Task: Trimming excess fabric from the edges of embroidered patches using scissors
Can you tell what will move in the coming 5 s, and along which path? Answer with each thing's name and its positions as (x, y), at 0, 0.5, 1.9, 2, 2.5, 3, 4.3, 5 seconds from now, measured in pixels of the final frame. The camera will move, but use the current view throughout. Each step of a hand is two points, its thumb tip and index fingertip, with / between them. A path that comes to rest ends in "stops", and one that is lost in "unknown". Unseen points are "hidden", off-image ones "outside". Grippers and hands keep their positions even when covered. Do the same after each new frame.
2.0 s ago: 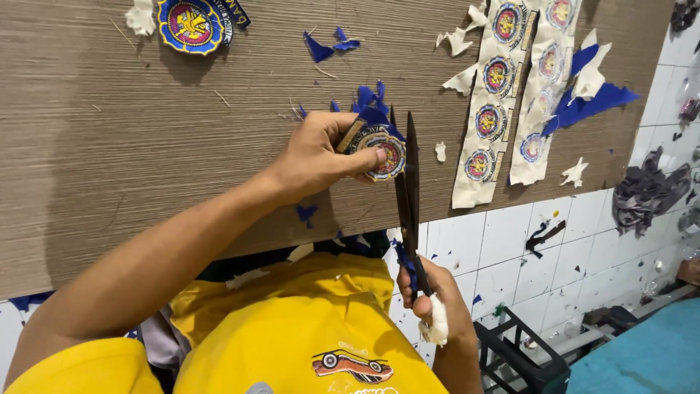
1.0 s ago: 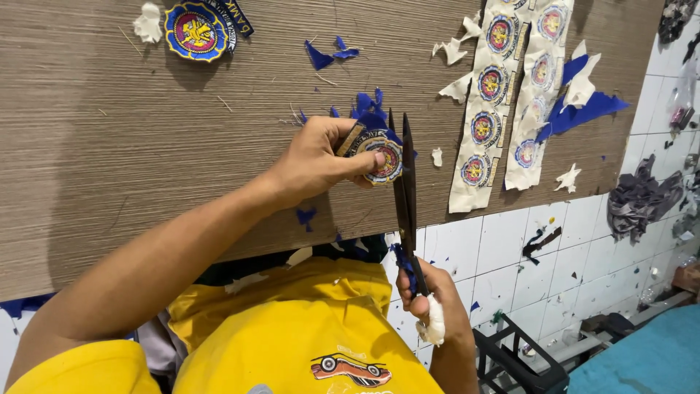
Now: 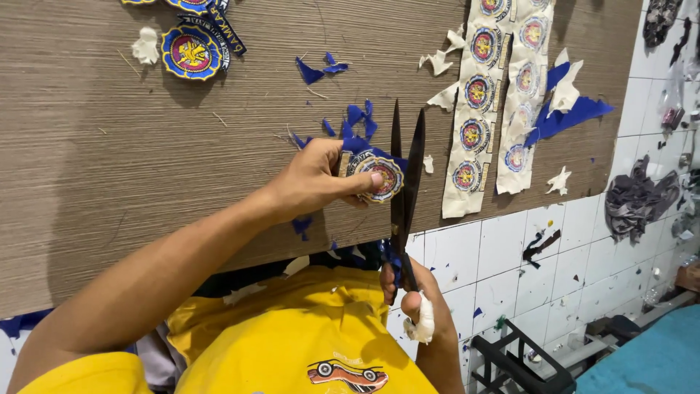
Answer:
embroidered patch with blue excess fabric: (376, 174) (374, 172) (372, 162) (372, 162) (373, 161) (367, 157) (373, 172) (374, 176)
left hand: (380, 180)/(378, 181) (379, 179)/(378, 177) (373, 169)/(369, 137) (373, 169)/(367, 139) (373, 168)/(370, 137) (369, 157)/(355, 128) (374, 176)/(376, 161) (376, 180)/(369, 177)
right hand: (415, 301)/(389, 284) (411, 297)/(390, 283) (425, 305)/(393, 283) (420, 302)/(390, 285) (421, 300)/(396, 285) (421, 310)/(398, 288) (397, 291)/(388, 274) (423, 308)/(392, 284)

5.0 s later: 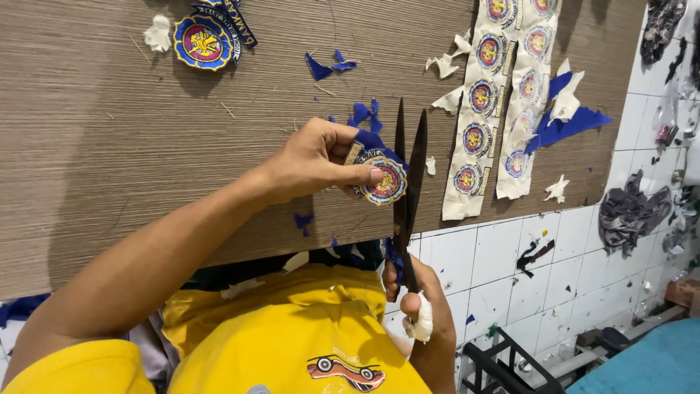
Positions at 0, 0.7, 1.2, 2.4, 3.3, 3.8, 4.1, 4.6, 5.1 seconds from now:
large black scissors: (401, 223) (400, 223) (398, 223) (396, 207) (388, 226) (389, 219) (388, 218) (389, 214) (390, 212)
embroidered patch with blue excess fabric: (380, 174) (373, 166) (369, 161) (372, 159) (370, 135) (372, 144) (371, 145) (371, 149) (370, 152)
left hand: (382, 178)/(374, 175) (378, 170)/(377, 149) (375, 157)/(373, 143) (381, 171)/(380, 147) (375, 148)/(373, 129) (378, 155)/(368, 138) (379, 156)/(365, 142) (380, 161)/(379, 150) (380, 165)/(379, 158)
right hand: (424, 306)/(392, 283) (416, 303)/(394, 282) (406, 300)/(393, 283) (392, 277)/(381, 267) (410, 301)/(380, 278) (408, 297)/(381, 278) (394, 288)/(382, 277) (400, 291)/(380, 274) (398, 286)/(381, 273)

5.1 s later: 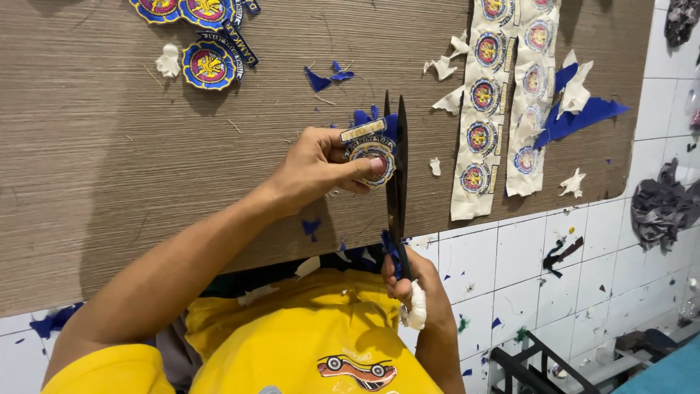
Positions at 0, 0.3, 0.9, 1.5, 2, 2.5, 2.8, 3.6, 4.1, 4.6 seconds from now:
embroidered patch with blue excess fabric: (370, 156) (368, 156) (360, 160) (375, 165) (372, 160) (372, 168) (383, 172) (368, 169) (389, 183) (386, 188)
left hand: (379, 169)/(379, 162) (377, 167)/(373, 165) (362, 163)/(347, 174) (372, 169)/(363, 168) (371, 165)/(341, 169) (368, 149)/(369, 136) (372, 163)/(368, 151) (366, 142)/(369, 148) (377, 172)/(355, 178) (375, 179)/(363, 182)
right hand: (405, 286)/(390, 276) (403, 290)/(392, 278) (399, 291)/(399, 284) (404, 299)/(392, 281) (404, 296)/(394, 281) (404, 292)/(393, 279) (391, 296)/(383, 279) (365, 277)/(377, 270) (397, 297)/(370, 278) (404, 289)/(373, 275)

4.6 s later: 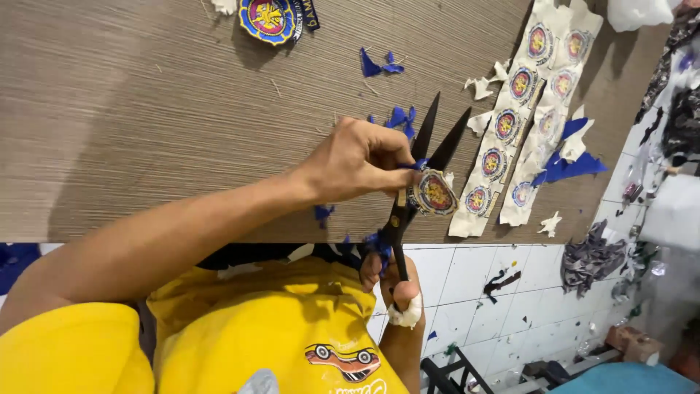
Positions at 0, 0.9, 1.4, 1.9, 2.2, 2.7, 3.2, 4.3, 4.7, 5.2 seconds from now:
large black scissors: (399, 218) (398, 220) (402, 213) (524, 215) (521, 200) (519, 207) (499, 208) (392, 254) stops
embroidered patch with blue excess fabric: (431, 192) (437, 196) (435, 191) (425, 212) (423, 212) (422, 210) (412, 207) (380, 194) (382, 198) (378, 200)
left hand: (423, 181)/(407, 180) (422, 189)/(405, 189) (416, 177)/(413, 175) (420, 192)/(433, 181) (427, 198)/(437, 187) (414, 207)/(408, 201) (414, 129)/(405, 154) (391, 210)/(382, 202) (393, 215)/(387, 206) (387, 216)/(381, 208)
right hand: (411, 293)/(374, 273) (396, 298)/(366, 270) (398, 285)/(372, 267) (428, 231)/(444, 241) (427, 218)/(439, 232) (423, 218)/(438, 231) (417, 222)/(430, 232) (415, 342)/(380, 323) (412, 337)/(377, 313) (419, 341)/(381, 315)

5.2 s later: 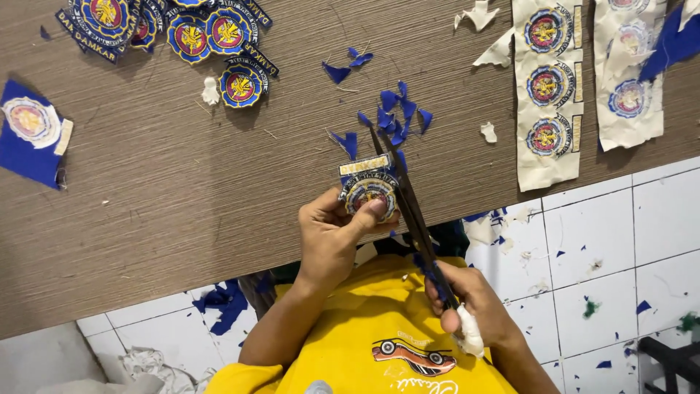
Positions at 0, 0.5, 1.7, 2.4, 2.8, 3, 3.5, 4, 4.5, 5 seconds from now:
large black scissors: (421, 240) (421, 238) (426, 240) (427, 236) (424, 239) (426, 247) (419, 245) (420, 245) (420, 244) (477, 184)
embroidered patch with blue excess fabric: (369, 193) (369, 193) (358, 202) (357, 197) (376, 210) (373, 222) (373, 227) (377, 228) (373, 228) (382, 225)
left hand: (380, 206)/(378, 199) (382, 207)/(379, 198) (364, 215)/(369, 215) (357, 189)/(356, 172) (376, 200)/(373, 187) (370, 188)/(374, 187) (369, 199)/(370, 182) (375, 197)/(376, 191) (372, 195)/(374, 191) (385, 219)/(379, 173)
right hand: (453, 324)/(436, 301) (449, 321)/(439, 300) (463, 323)/(457, 302) (454, 320)/(455, 303) (446, 327)/(441, 303) (450, 315)/(436, 302) (440, 325)/(426, 300) (435, 322)/(431, 299) (429, 322)/(434, 301) (453, 265)/(453, 257)

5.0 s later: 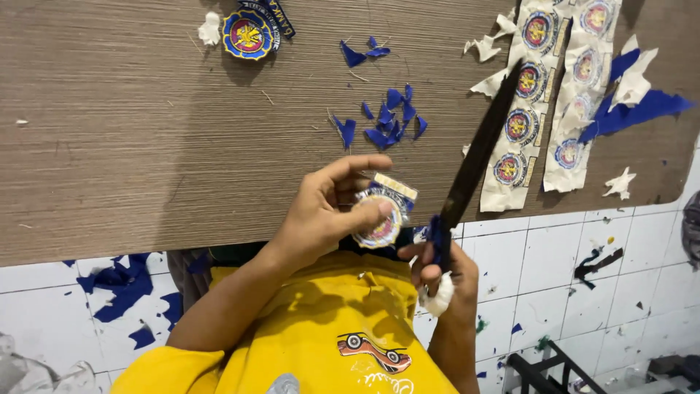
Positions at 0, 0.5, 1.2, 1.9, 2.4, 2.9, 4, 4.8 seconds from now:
large black scissors: (459, 195) (490, 170) (459, 183) (423, 262) (416, 257) (416, 257) (500, 185) (467, 178)
embroidered patch with blue excess fabric: (380, 214) (388, 229) (373, 206) (362, 195) (358, 197) (359, 198) (378, 203) (379, 217)
left hand: (387, 209)/(385, 163) (396, 239)/(400, 175) (388, 208)/(380, 175) (387, 209)/(348, 166) (384, 215)/(347, 169) (379, 217)/(350, 170) (394, 206)/(387, 157) (396, 221)/(406, 198)
right hand: (427, 266)/(422, 259) (415, 224)/(433, 232) (447, 281)/(428, 258) (459, 341)/(435, 330) (444, 342)/(431, 326) (443, 342)/(434, 328) (409, 218)/(436, 227) (403, 217)/(425, 228)

